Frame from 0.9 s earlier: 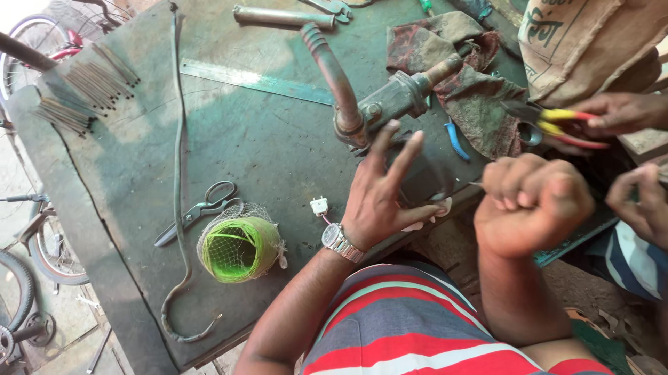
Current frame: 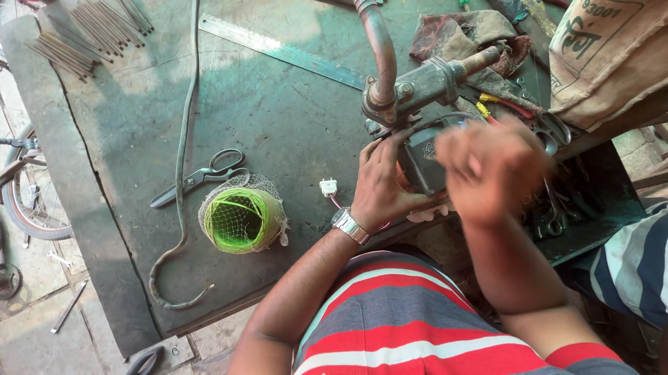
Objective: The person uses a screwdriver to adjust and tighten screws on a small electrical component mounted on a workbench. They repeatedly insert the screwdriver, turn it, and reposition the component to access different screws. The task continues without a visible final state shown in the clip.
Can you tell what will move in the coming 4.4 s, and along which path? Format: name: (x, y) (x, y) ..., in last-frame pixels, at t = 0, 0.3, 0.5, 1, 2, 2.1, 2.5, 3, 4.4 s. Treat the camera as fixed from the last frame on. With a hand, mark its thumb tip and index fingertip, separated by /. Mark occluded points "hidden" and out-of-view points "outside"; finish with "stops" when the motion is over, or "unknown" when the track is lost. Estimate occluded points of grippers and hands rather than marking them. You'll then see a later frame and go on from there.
black and orange electrical box: (433, 156) (424, 165) (424, 166) (430, 166) (405, 165) (405, 166) (423, 163) (424, 173) (428, 161)
small yellow screwdriver: (442, 145) (421, 134) (418, 138) (419, 142) (438, 142) (440, 142) (448, 142) (421, 155) (503, 191)
left hand: (442, 199)/(411, 126) (434, 199)/(409, 131) (431, 198)/(408, 131) (434, 197)/(406, 134) (429, 196)/(405, 133) (427, 197)/(403, 133) (431, 200)/(404, 133) (433, 204)/(404, 138) (439, 197)/(402, 135)
right hand: (519, 151)/(483, 168) (486, 92)/(458, 119) (490, 94)/(460, 118) (433, 129)/(423, 137) (474, 82)/(454, 111) (456, 81)/(449, 109) (497, 86)/(483, 123) (467, 83)/(468, 115) (469, 185)/(466, 161)

